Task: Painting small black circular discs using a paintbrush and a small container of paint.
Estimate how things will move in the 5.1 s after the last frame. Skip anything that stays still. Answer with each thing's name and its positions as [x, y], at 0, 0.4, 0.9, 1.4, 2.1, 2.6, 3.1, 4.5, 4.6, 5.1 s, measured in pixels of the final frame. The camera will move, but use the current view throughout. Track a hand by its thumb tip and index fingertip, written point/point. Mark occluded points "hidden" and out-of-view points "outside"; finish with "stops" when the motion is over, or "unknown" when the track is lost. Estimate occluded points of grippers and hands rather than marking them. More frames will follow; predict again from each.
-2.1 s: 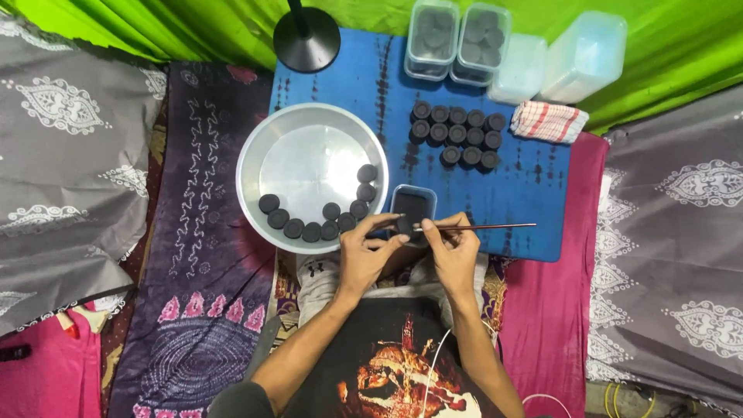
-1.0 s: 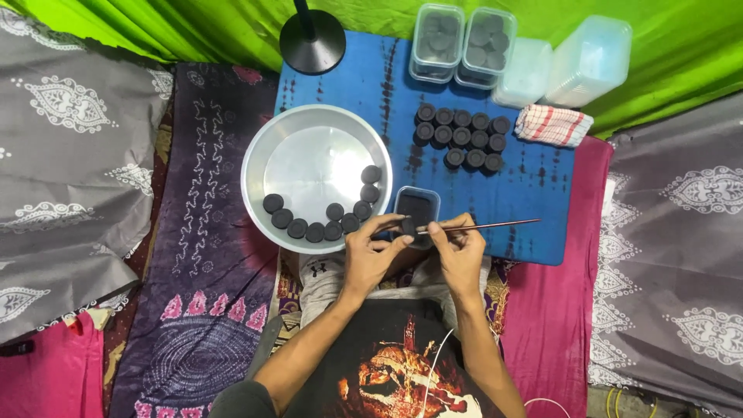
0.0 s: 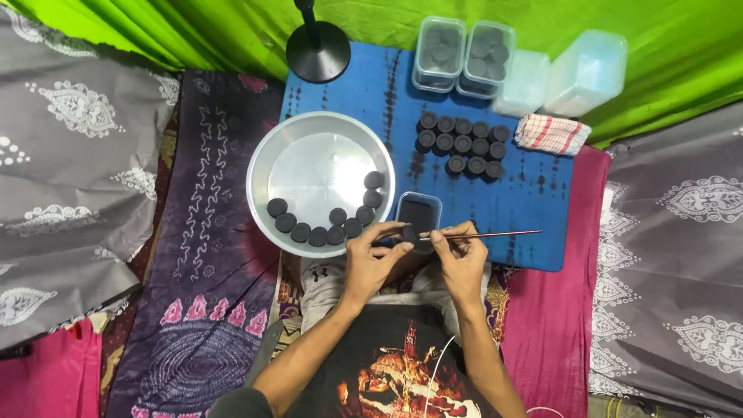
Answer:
thin red-handled paintbrush: [479, 235] [485, 242] [479, 239] [480, 242] [475, 236] [471, 233] [473, 232] [473, 240] [474, 242] [474, 249]

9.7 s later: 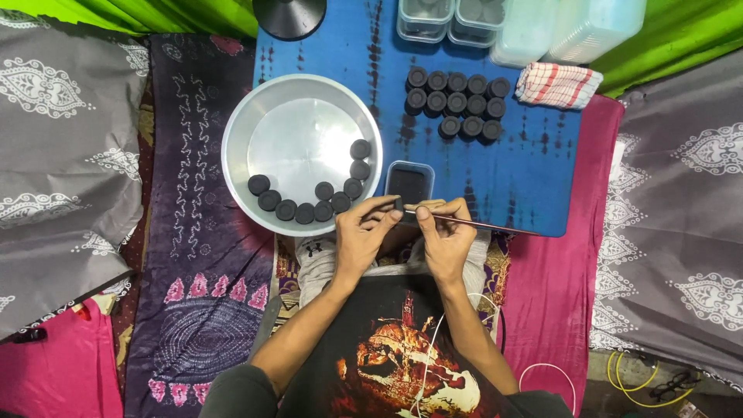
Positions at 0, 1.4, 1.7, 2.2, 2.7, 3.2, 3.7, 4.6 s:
thin red-handled paintbrush: [469, 222] [466, 209] [464, 206] [471, 205] [471, 205] [473, 206] [471, 210] [467, 213]
left hand: [399, 211]/[395, 198] [392, 212]/[393, 199] [394, 213]/[393, 200] [398, 215]/[395, 203] [398, 214]/[397, 201] [400, 215]/[398, 203] [404, 218]/[400, 204] [403, 225]/[397, 201]
right hand: [418, 209]/[431, 217] [416, 202]/[426, 214] [415, 200]/[425, 210] [423, 196]/[432, 205] [418, 196]/[428, 207] [418, 194]/[430, 202] [423, 196]/[432, 206] [418, 209]/[430, 216]

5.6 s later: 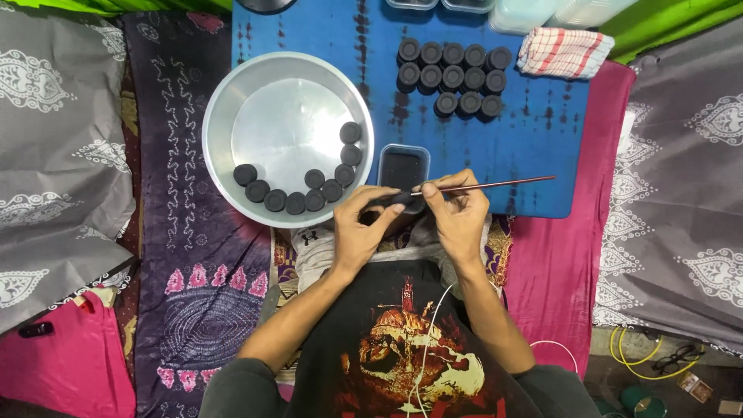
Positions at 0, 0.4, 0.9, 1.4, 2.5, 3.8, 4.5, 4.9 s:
thin red-handled paintbrush: [482, 186] [482, 199] [479, 182] [480, 206] [487, 204] [484, 201] [481, 189] [488, 208]
right hand: [425, 183]/[437, 188] [418, 189]/[433, 197] [430, 179]/[439, 186] [411, 189]/[426, 198] [425, 188]/[437, 197] [420, 186]/[431, 196] [426, 180]/[435, 190] [434, 192]/[443, 202]

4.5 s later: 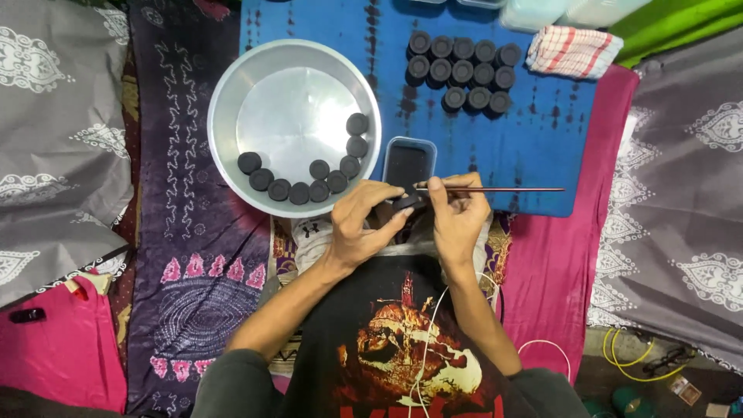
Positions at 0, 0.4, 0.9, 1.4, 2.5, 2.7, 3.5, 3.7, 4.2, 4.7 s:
thin red-handled paintbrush: [488, 189] [494, 208] [489, 189] [494, 197] [495, 195] [493, 191] [481, 181] [485, 171] [469, 165] [470, 173]
small black disc: [407, 202] [408, 201] [406, 200] [408, 202] [401, 191] [404, 194] [400, 184] [406, 185] [397, 195] [394, 191]
left hand: [408, 205]/[402, 190] [402, 200]/[400, 196] [404, 205]/[403, 196] [405, 205]/[400, 198] [401, 192]/[400, 182] [406, 197]/[401, 188] [403, 194]/[395, 173] [408, 203]/[400, 173] [401, 210]/[391, 183] [391, 201]/[389, 179]
right hand: [433, 178]/[442, 188] [441, 190]/[449, 200] [432, 179]/[443, 188] [433, 182]/[444, 192] [436, 176]/[446, 186] [431, 175]/[441, 185] [410, 189]/[412, 179] [417, 185]/[417, 178] [410, 194]/[414, 180] [407, 179]/[423, 176]

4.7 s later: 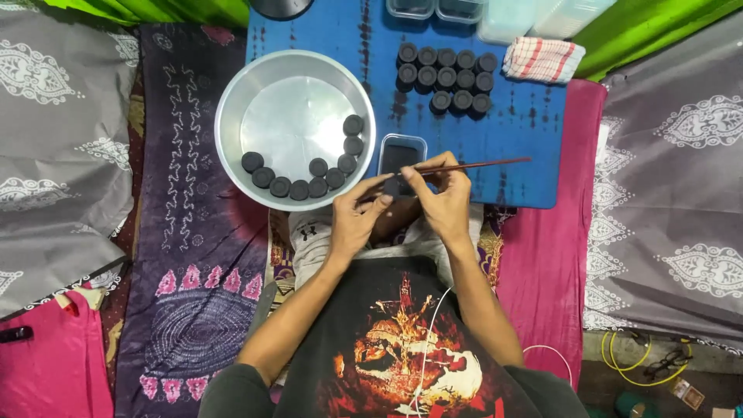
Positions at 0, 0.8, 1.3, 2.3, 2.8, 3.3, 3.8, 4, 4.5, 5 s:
thin red-handled paintbrush: [462, 166] [468, 168] [468, 171] [465, 177] [470, 166] [464, 173] [467, 172] [466, 174] [470, 172] [462, 185]
right hand: [404, 173]/[419, 171] [409, 172]/[423, 172] [411, 173]/[425, 176] [409, 173]/[423, 178] [415, 162]/[428, 171] [408, 172]/[424, 177] [411, 166]/[426, 174] [410, 168]/[426, 175] [413, 167]/[427, 175] [403, 183]/[419, 189]

